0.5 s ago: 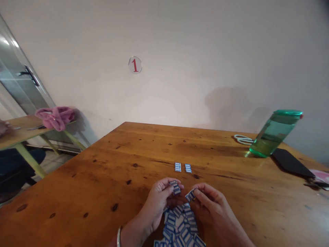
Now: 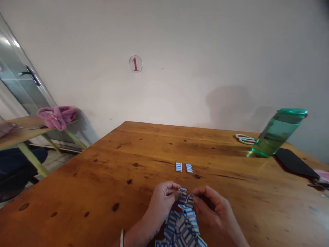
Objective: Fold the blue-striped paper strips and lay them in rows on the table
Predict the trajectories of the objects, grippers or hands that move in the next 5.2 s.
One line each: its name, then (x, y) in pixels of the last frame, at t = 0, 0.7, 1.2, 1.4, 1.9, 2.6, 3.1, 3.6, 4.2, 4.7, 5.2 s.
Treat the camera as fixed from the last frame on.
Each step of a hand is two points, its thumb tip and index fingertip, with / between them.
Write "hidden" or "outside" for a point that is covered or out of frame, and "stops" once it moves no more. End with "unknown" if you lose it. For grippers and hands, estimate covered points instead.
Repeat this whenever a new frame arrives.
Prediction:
folded blue-striped paper strip: (182, 194) (187, 197) (189, 195) (188, 195) (189, 196) (190, 197) (190, 198) (188, 200) (165, 175) (163, 170) (156, 166)
left hand: (188, 192)/(184, 194) (186, 203)/(192, 192) (191, 200)/(190, 201) (189, 197)/(188, 201) (188, 198)/(189, 205) (189, 198)/(190, 205) (188, 199)/(189, 201) (182, 202)/(187, 202) (165, 175)/(163, 175) (164, 172)/(158, 171) (158, 168)/(154, 166)
right hand: (191, 195)/(191, 201) (191, 195)/(193, 196) (194, 192)/(194, 199) (193, 193)/(193, 200) (194, 193)/(193, 201) (194, 194)/(192, 201) (193, 194)/(195, 205) (190, 199)/(192, 210) (192, 209)/(176, 206) (189, 205)/(178, 206) (170, 200)/(164, 200)

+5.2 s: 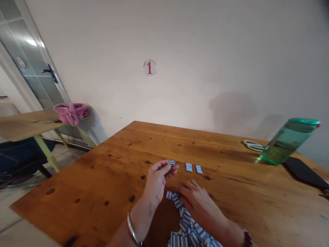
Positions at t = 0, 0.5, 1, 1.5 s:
folded blue-striped paper strip: (172, 163) (171, 163) (176, 167) (178, 169)
blue-striped paper strip: (178, 202) (180, 200) (198, 198) (195, 199)
left hand: (174, 165)/(170, 164) (173, 166)/(170, 164) (177, 169)/(173, 167) (179, 170)/(176, 168)
right hand: (183, 196)/(176, 197) (183, 196)/(180, 196) (199, 194)/(197, 192) (198, 192)/(193, 191)

